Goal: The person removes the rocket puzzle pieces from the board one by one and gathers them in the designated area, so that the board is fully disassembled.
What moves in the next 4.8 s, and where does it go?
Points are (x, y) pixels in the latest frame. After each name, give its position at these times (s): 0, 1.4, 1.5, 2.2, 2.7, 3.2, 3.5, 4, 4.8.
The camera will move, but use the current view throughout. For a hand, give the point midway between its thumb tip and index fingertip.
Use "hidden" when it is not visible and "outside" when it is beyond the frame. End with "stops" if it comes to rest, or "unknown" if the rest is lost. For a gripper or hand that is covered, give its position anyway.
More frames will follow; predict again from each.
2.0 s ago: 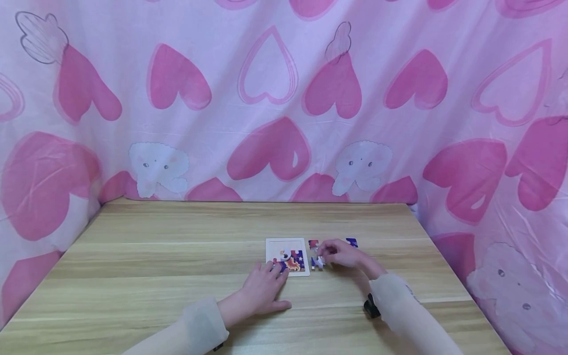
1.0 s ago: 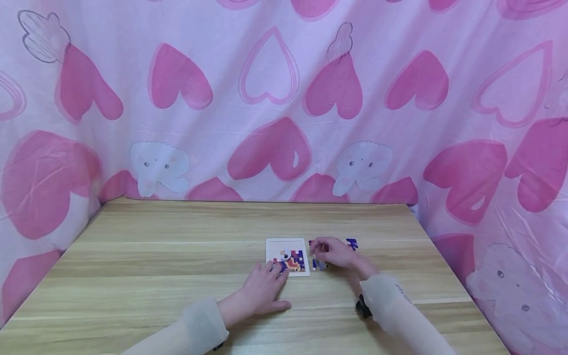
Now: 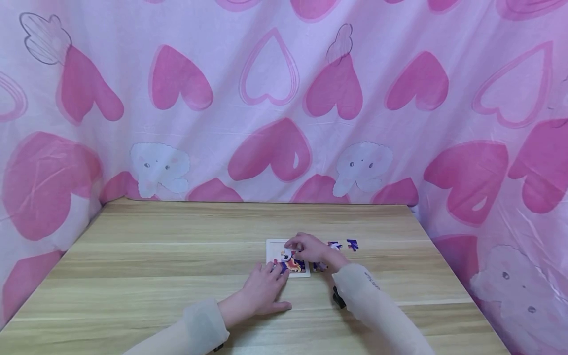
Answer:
white rocket-window puzzle piece: (287, 254) (287, 253) (287, 253) (293, 252) (303, 253) (324, 257) (335, 261) (341, 264) (341, 268)
right hand: (290, 253) (291, 252) (290, 252) (294, 249) (307, 251) (327, 254) (339, 257) (343, 259) (327, 257)

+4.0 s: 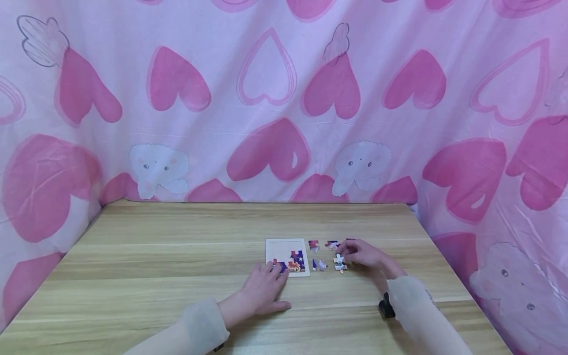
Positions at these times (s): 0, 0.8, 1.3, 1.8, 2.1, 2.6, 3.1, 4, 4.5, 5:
purple and red edge puzzle piece: (296, 256) (296, 256) (296, 256) (296, 256) (297, 255) (298, 255) (299, 254) (298, 254) (298, 254) (306, 246)
right hand: (342, 258) (326, 256) (308, 256) (296, 259) (296, 259) (298, 258) (301, 253) (300, 255) (299, 254) (309, 246)

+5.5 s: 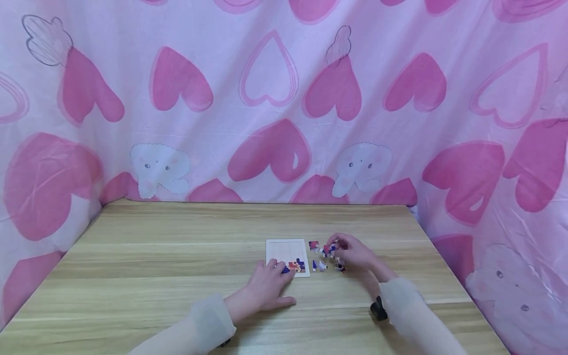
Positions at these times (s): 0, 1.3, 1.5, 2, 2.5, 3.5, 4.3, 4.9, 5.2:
purple and red edge puzzle piece: (329, 250) (359, 264) stops
right hand: (333, 252) (363, 262) (362, 259) (340, 252) (309, 255) (288, 260) (278, 261) stops

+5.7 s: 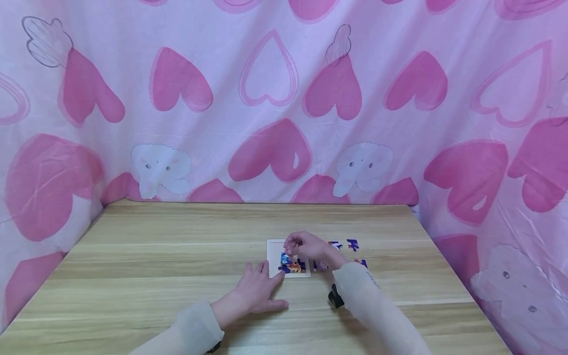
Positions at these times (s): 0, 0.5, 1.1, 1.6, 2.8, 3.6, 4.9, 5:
blue and red corner puzzle piece: (287, 257) (306, 265) (322, 282) stops
right hand: (287, 252) (309, 259) (323, 276) (324, 278) (293, 267) stops

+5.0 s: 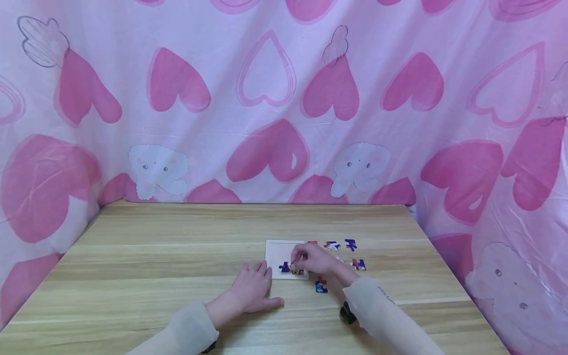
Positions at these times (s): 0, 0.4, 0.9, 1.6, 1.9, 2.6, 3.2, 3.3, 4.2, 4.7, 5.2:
purple and orange flame puzzle piece: (287, 267) (303, 271) (328, 279) (344, 285) stops
orange and purple corner puzzle piece: (299, 271) (299, 271) (299, 271) (299, 271) (299, 271) (299, 271) (299, 271) (299, 271) (298, 269) (299, 269) (311, 270)
right hand: (293, 267) (308, 268) (334, 275) (352, 282) (352, 279) (316, 265) (300, 265) (299, 266) (298, 269) (301, 265) (314, 266)

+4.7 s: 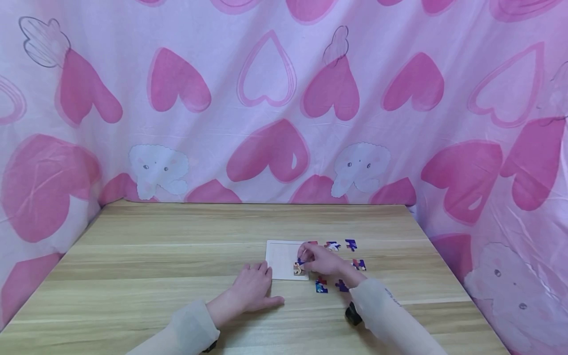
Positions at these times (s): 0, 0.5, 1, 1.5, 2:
orange and purple corner puzzle piece: (299, 268) (311, 269) (330, 272) (346, 275) (355, 282)
right hand: (301, 265) (314, 266) (334, 268) (350, 271) (360, 277)

